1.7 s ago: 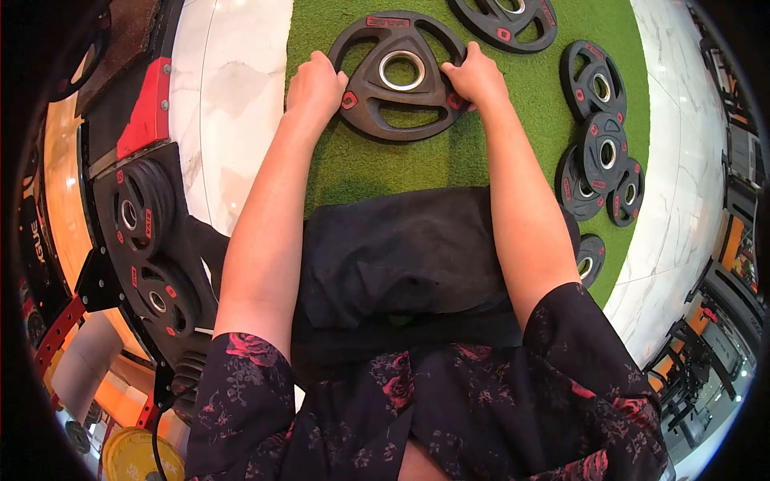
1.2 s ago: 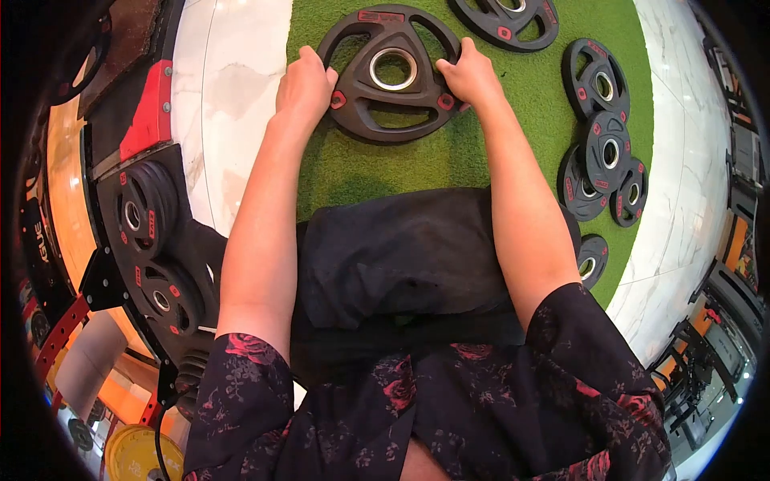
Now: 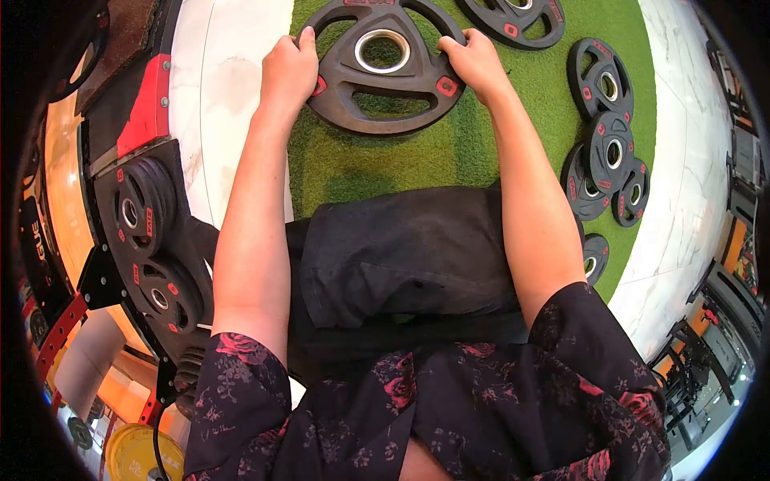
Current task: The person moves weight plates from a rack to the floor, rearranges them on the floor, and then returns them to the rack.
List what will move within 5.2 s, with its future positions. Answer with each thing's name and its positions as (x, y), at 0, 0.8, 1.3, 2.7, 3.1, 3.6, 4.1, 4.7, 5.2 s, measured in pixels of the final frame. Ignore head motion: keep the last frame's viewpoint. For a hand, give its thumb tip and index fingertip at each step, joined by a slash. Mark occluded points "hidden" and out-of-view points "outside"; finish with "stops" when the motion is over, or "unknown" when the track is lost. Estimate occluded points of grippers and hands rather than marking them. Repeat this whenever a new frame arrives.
large black tri-grip weight plate: (383, 55) (392, 54) (310, 127) (164, 296) (158, 307) stops
large black tri-grip weight plate: (514, 8) (514, 8) (514, 8) (514, 8) (514, 8) (514, 8) outside (498, 2) (456, 77)
left hand: (311, 29)/(300, 49) (317, 25)/(302, 45) (166, 157)/(168, 154) (153, 318)/(158, 324) (147, 324)/(138, 322) (114, 190)/(110, 170) outside outside (410, 93)/(383, 78)
right hand: (440, 39)/(452, 40) (458, 21)/(456, 38) (408, 31)/(433, 61) (146, 274)/(132, 258) (138, 282)/(132, 263) (201, 108)/(208, 55) (533, 29)/(561, 26) (539, 30)/(567, 12) (511, 103)/(526, 69)

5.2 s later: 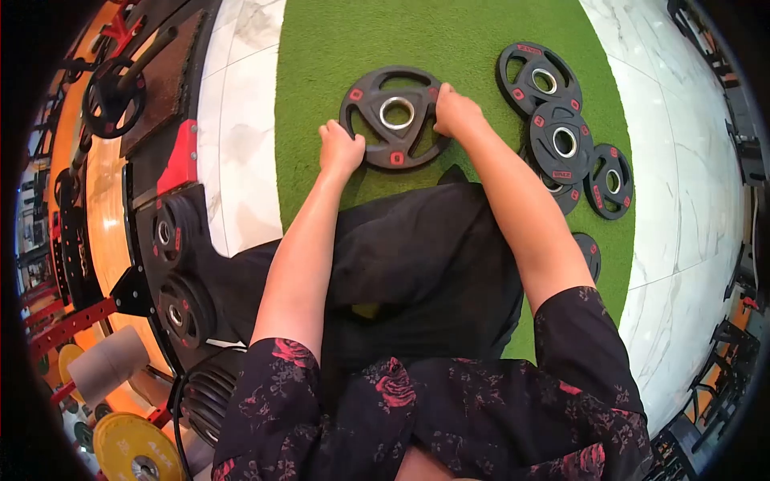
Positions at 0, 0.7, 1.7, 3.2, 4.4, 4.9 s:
large black tri-grip weight plate: (397, 115) (359, 152) (211, 198) (167, 323) stops
left hand: (357, 135)/(337, 128) (321, 164)/(301, 160) (179, 219)/(173, 223) (162, 338)/(160, 342) (540, 123)/(510, 100) (536, 134)/(516, 126)
right hand: (441, 124)/(448, 91) (393, 161)/(406, 119) (247, 180)/(260, 133) (174, 300)/(169, 269) (583, 157)/(606, 151) (565, 150)/(591, 145)

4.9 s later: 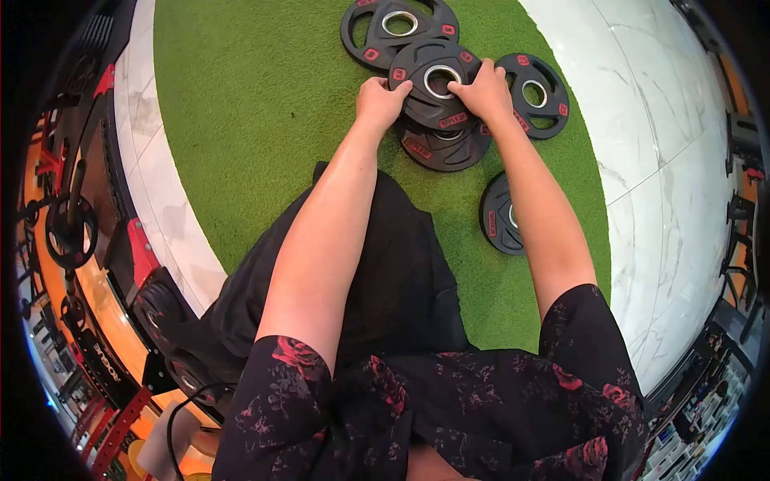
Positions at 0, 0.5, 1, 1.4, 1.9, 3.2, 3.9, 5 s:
small black weight plate: (439, 84) (291, 151) (138, 352) (143, 343) (149, 333) (147, 344) stops
small black weight plate: (445, 139) (445, 139) (445, 139) (445, 139) (445, 139) (445, 139) (435, 160) (130, 275)
left hand: (409, 85)/(391, 86) (278, 125)/(245, 135) (133, 334)/(130, 325) (145, 338)/(148, 342) (152, 327)/(155, 336) (335, 154)/(298, 124) (425, 176)/(371, 136) (122, 294)/(104, 283)
right hand: (450, 86)/(486, 65) (325, 119)/(386, 46) (137, 318)/(131, 265) (144, 322)/(136, 289) (152, 313)/(140, 289) (369, 131)/(408, 94) (447, 175)/(497, 145) (128, 289)/(116, 238)

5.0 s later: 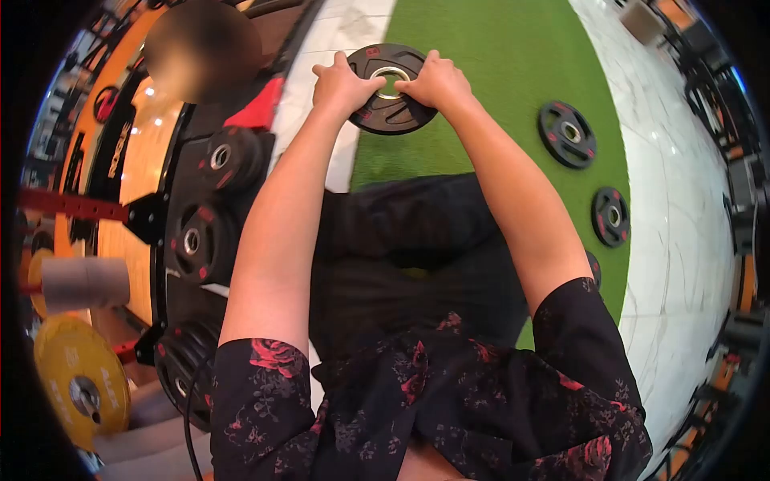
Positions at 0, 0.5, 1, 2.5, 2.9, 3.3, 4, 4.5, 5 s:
small black weight plate: (389, 87) (227, 148) (233, 152) stops
large black tri-grip weight plate: (568, 133) (568, 133) (568, 133) (568, 134) (559, 138) (510, 129) (497, 121) (386, 106) (201, 216)
left hand: (382, 83)/(338, 59) (220, 152)/(195, 153) (227, 152)/(201, 152) (564, 134)/(541, 102) (557, 135)/(534, 104) (503, 121)/(473, 102) (470, 102)/(456, 101) (339, 91)/(320, 92) (168, 225)/(165, 234)
right hand: (397, 89)/(433, 64) (228, 148)/(243, 108) (233, 147)/(252, 116) (569, 136)/(597, 141) (564, 141)/(591, 147) (522, 129)/(548, 137) (525, 120)/(534, 121) (426, 91)/(438, 96) (219, 183)/(236, 174)

